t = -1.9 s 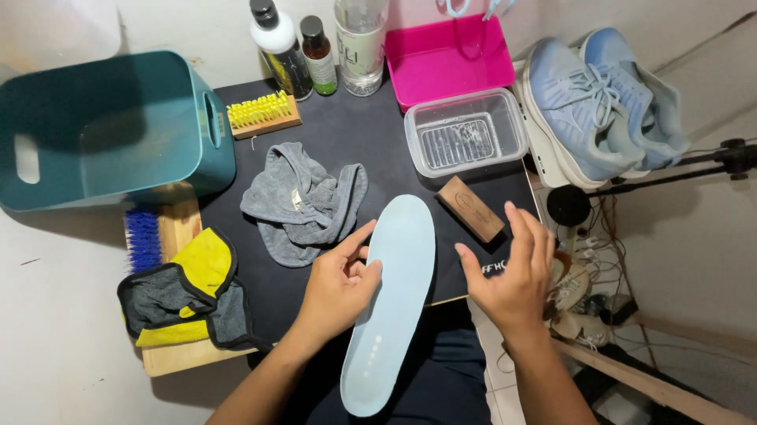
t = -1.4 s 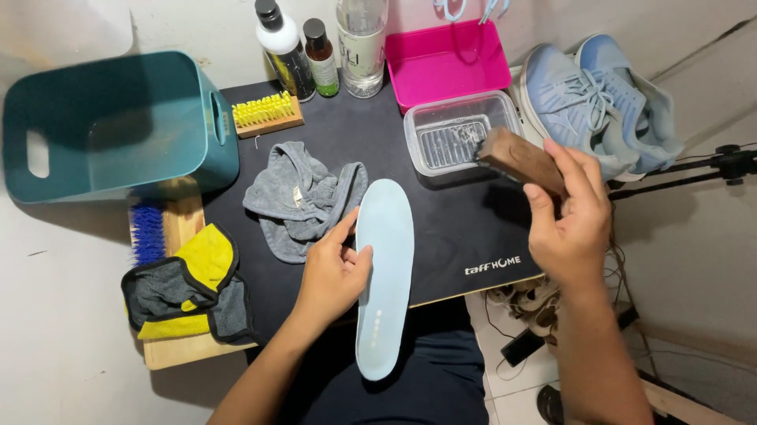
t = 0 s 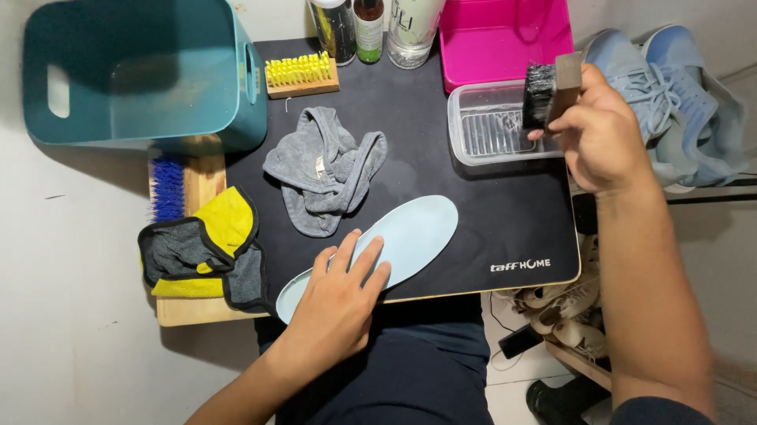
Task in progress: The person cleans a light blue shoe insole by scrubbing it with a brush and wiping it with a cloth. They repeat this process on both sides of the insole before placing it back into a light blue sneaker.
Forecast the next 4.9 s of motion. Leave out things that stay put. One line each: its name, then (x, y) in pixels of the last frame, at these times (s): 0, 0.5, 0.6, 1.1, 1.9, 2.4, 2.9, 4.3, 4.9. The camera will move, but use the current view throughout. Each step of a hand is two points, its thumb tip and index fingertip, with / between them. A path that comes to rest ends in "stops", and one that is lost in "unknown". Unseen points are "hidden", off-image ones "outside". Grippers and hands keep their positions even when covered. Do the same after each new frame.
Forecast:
light blue shoe insole: (369, 257) (353, 255) (351, 254) (342, 250) (350, 245) (354, 243) (355, 244) stops
brown wooden brush with black bristles: (554, 94) (454, 235) (415, 276) (438, 234) (435, 255) (407, 276) (413, 270) (458, 229) (436, 254)
left hand: (359, 308)/(381, 267) (356, 292)/(379, 259) (353, 289)/(380, 264) (355, 287)/(372, 266) (375, 254)/(385, 227) (373, 256)/(385, 227) (367, 254)/(385, 227) (388, 275)/(382, 239) (349, 266)/(372, 243)
right hand: (554, 124)/(544, 75) (437, 249)/(446, 219) (400, 300)/(409, 268) (407, 268)/(427, 243) (404, 278)/(420, 260) (387, 298)/(393, 283) (391, 287)/(404, 276) (429, 223)/(452, 221) (394, 256)/(416, 257)

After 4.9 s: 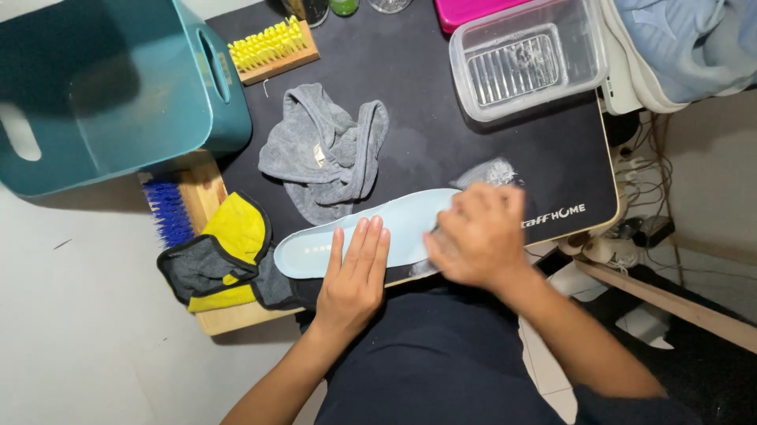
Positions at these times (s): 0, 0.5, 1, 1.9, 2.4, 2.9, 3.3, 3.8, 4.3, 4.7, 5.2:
brown wooden brush with black bristles: (461, 230) (434, 258) (457, 242) (490, 209) (430, 260) (438, 235) (446, 229) (433, 255) (482, 201) (511, 204) (554, 195)
left hand: (370, 256)/(390, 229) (366, 267)/(380, 232) (372, 268)/(380, 232) (376, 270)/(383, 234) (371, 267)/(383, 232) (379, 270)/(383, 231) (388, 273)/(383, 230) (380, 264)/(383, 230) (362, 273)/(379, 234) (364, 274)/(379, 230) (362, 268)/(341, 237)
right hand: (416, 239)/(439, 234) (397, 260)/(420, 253) (419, 239)/(443, 235) (443, 214)/(463, 213) (396, 265)/(412, 260) (403, 244)/(423, 239) (405, 254)/(420, 247) (404, 262)/(422, 260) (431, 211)/(453, 212) (483, 188)/(500, 192) (566, 189)/(548, 191)

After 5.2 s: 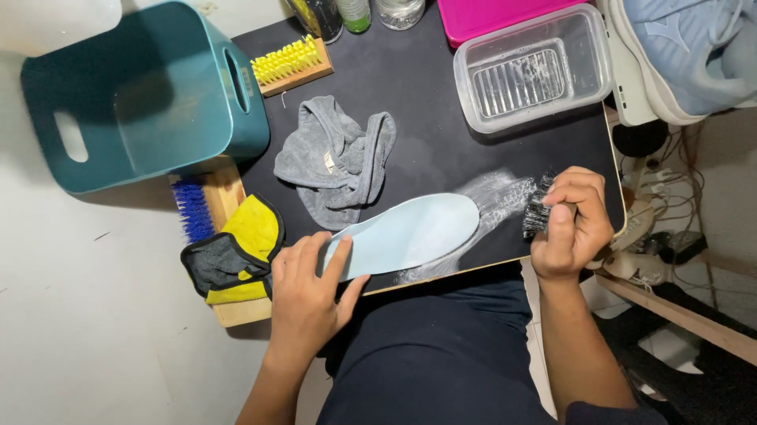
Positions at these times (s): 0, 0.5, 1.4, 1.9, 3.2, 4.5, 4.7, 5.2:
light blue shoe insole: (388, 241) (390, 227) (387, 217) (386, 219) (390, 224) (382, 226) (374, 234) (362, 304)
brown wooden brush with black bristles: (549, 209) (532, 219) (391, 261) (393, 257) (377, 299) (497, 82) (500, 89) (540, 78)
left hand: (364, 272)/(346, 242) (380, 299)/(342, 262) (350, 299)/(347, 284) (347, 301)/(346, 288) (352, 309)/(349, 292) (315, 295)/(322, 291) (315, 293)/(309, 286) (323, 187)/(328, 177)
right hand: (559, 203)/(544, 205) (537, 215)/(528, 217) (355, 289)/(375, 271) (360, 273)/(381, 260) (347, 317)/(363, 297) (479, 94)/(500, 65) (485, 95)/(505, 67) (549, 84)/(551, 57)

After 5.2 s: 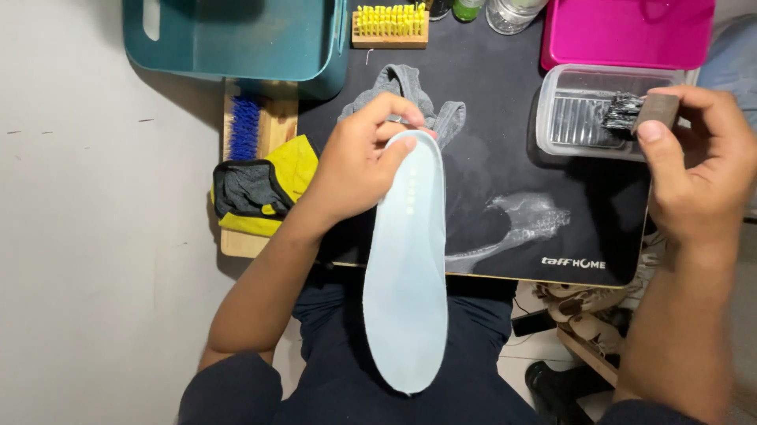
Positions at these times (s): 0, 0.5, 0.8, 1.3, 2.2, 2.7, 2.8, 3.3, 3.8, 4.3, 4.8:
light blue shoe insole: (407, 262) (442, 250) (438, 243) (420, 243) (414, 235) (427, 226) (420, 232) (425, 225) stops
brown wooden brush with black bristles: (640, 113) (633, 142) (619, 148) (480, 207) (464, 217) (510, 186) (477, 206) (496, 178) (430, 214) (530, 190) (438, 244)
left hand: (410, 142)/(420, 134) (477, 204)/(476, 184) (449, 287)/(433, 230) (421, 269)/(409, 236) (419, 263)/(407, 232) (421, 261)/(407, 231) (422, 261)/(408, 231) (421, 263)/(401, 229) (416, 264)/(398, 237) (417, 261)/(401, 232) (400, 261)/(399, 232)
right hand: (647, 121)/(658, 98) (636, 153)/(644, 129) (605, 168)/(628, 135) (437, 205)/(448, 188) (429, 217)/(438, 213) (449, 201)/(461, 199) (436, 207)/(448, 206) (432, 189)/(449, 188) (398, 225)/(411, 226) (467, 195)/(479, 200) (407, 261)/(424, 259)

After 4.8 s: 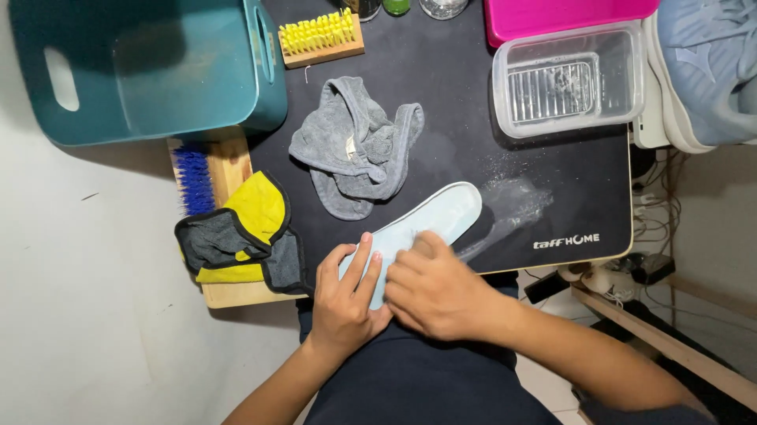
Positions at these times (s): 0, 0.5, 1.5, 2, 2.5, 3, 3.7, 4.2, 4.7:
light blue shoe insole: (406, 243) (409, 242) (405, 243) (411, 238) (404, 238) (401, 242) (380, 259) (371, 272) (382, 260)
brown wooden brush with black bristles: (419, 260) (501, 194) (487, 203) (409, 236) (493, 181) (498, 204) (392, 33) (424, 67) (424, 67)
yellow and gray cloth with black trim: (240, 236) (240, 236) (240, 236) (240, 236) (240, 236) (240, 236) (240, 236) (240, 236) (238, 268)
left hand: (384, 286)/(376, 256) (401, 281)/(380, 254) (402, 283)/(376, 260) (393, 286)/(376, 271) (402, 281)/(375, 267) (399, 287)/(371, 271) (351, 296)/(326, 277) (248, 269)/(215, 244) (227, 312)/(228, 296)
right hand: (390, 285)/(408, 278) (438, 206)/(452, 214) (423, 200)/(437, 213) (376, 254)/(392, 255) (428, 193)/(442, 199) (481, 203)/(490, 205) (382, 68)/(410, 36) (372, 154)/(383, 117) (417, 263)/(454, 216)

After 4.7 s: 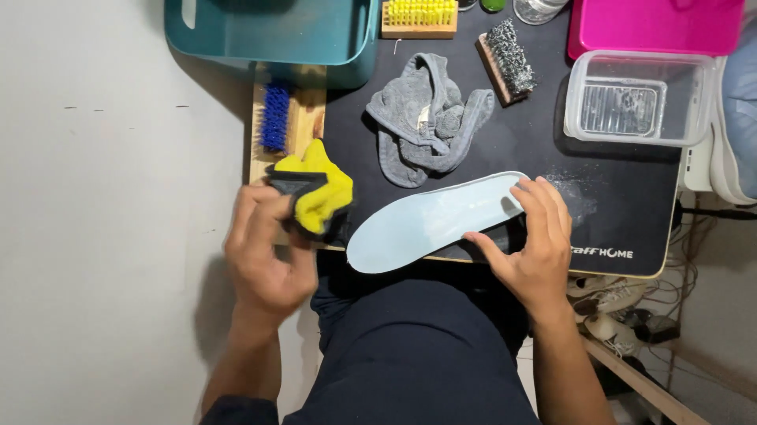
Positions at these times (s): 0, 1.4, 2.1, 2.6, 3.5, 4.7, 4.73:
light blue shoe insole: (435, 220) (463, 218) (464, 216) (456, 218) (446, 215) stops
yellow and gray cloth with black trim: (307, 195) (403, 197) (404, 200) (382, 203) (288, 219) (339, 219) (345, 213)
left hand: (309, 215)/(312, 202) (510, 164)/(507, 167) (520, 173)/(518, 177) (477, 219)/(478, 220) (337, 229)/(342, 227) (424, 219)/(428, 221) (436, 216)/(439, 218)
right hand: (466, 230)/(514, 189) (501, 217)/(533, 200) (509, 208)/(535, 211) (497, 211)/(531, 205) (489, 212)/(526, 207) stops

